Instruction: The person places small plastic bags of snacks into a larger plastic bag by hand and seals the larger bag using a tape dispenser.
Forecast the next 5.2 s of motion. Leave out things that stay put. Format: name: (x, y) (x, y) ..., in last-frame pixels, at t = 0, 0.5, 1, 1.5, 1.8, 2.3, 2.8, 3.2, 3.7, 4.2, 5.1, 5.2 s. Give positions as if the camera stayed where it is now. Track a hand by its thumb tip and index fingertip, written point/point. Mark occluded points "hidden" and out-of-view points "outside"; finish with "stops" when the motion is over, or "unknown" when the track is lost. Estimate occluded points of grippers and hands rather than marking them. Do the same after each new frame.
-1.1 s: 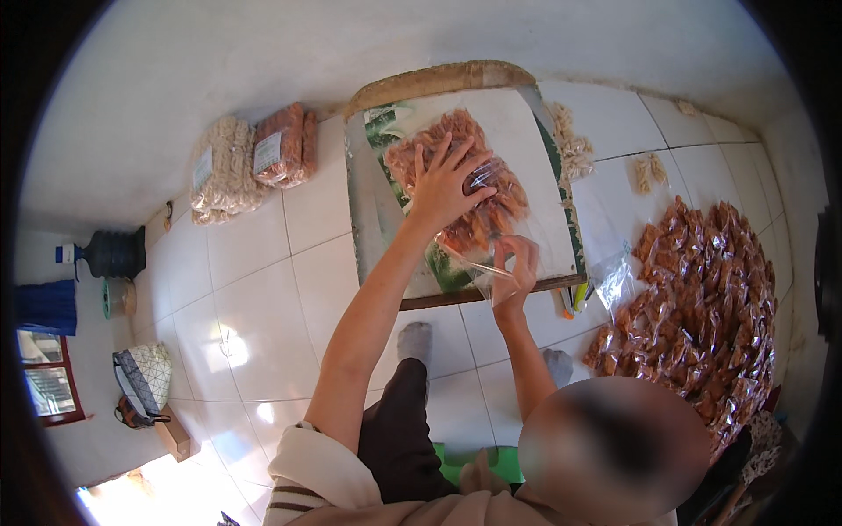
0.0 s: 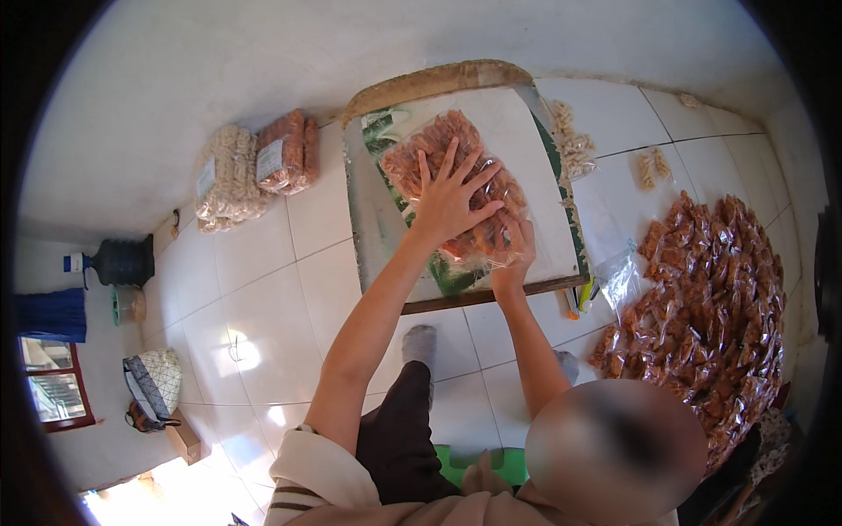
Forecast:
left hand: (501, 205)/(498, 167) (505, 209)/(509, 170) (513, 219)/(519, 187) (437, 175)/(434, 150) (467, 189)/(468, 162) (440, 188)/(396, 181) (432, 196)/(396, 186) (438, 204)/(407, 191) (478, 196)/(460, 156) (490, 210)/(494, 178) (635, 248)/(640, 237) (627, 251)/(629, 238)
right hand: (494, 229)/(498, 212) (506, 236)/(513, 211) (510, 225)/(519, 198) (495, 266)/(503, 241) (487, 250)/(491, 236) (479, 253)/(485, 240) (466, 263)/(469, 252) (449, 261)/(443, 253) (494, 234)/(497, 225) (510, 251)/(510, 238) (634, 255)/(633, 246) (630, 254)/(632, 242)

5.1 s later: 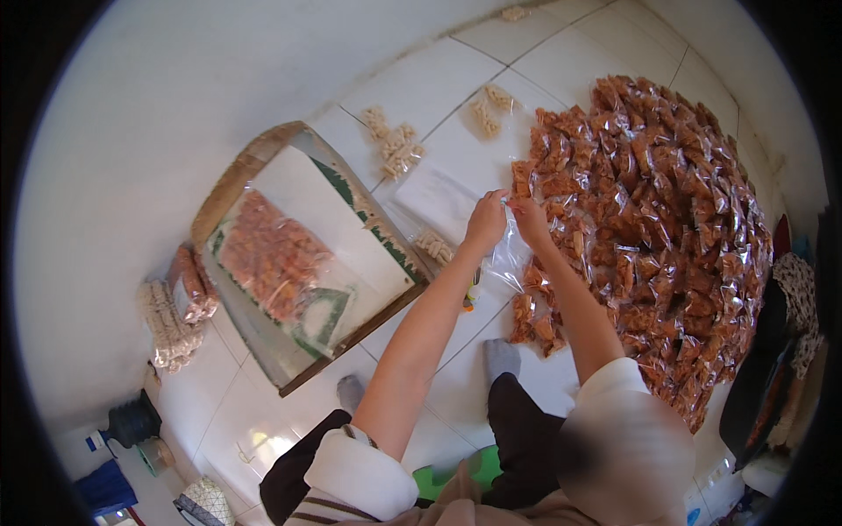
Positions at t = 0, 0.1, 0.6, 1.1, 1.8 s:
stack of green and white paper labels: hidden (505, 208) (489, 222) (498, 185) (480, 219)
small clear plastic sleeve: (507, 250) (507, 257) (495, 271) (489, 278) (489, 278)
left hand: (503, 203)/(505, 189) (503, 209)/(501, 194) (486, 223)/(483, 200) (490, 198)/(465, 183) (480, 237)/(449, 207)
right hand: (514, 207)/(508, 199) (510, 208)/(506, 195) (487, 224)/(492, 213) (522, 188)/(527, 180) (505, 224)/(511, 220)

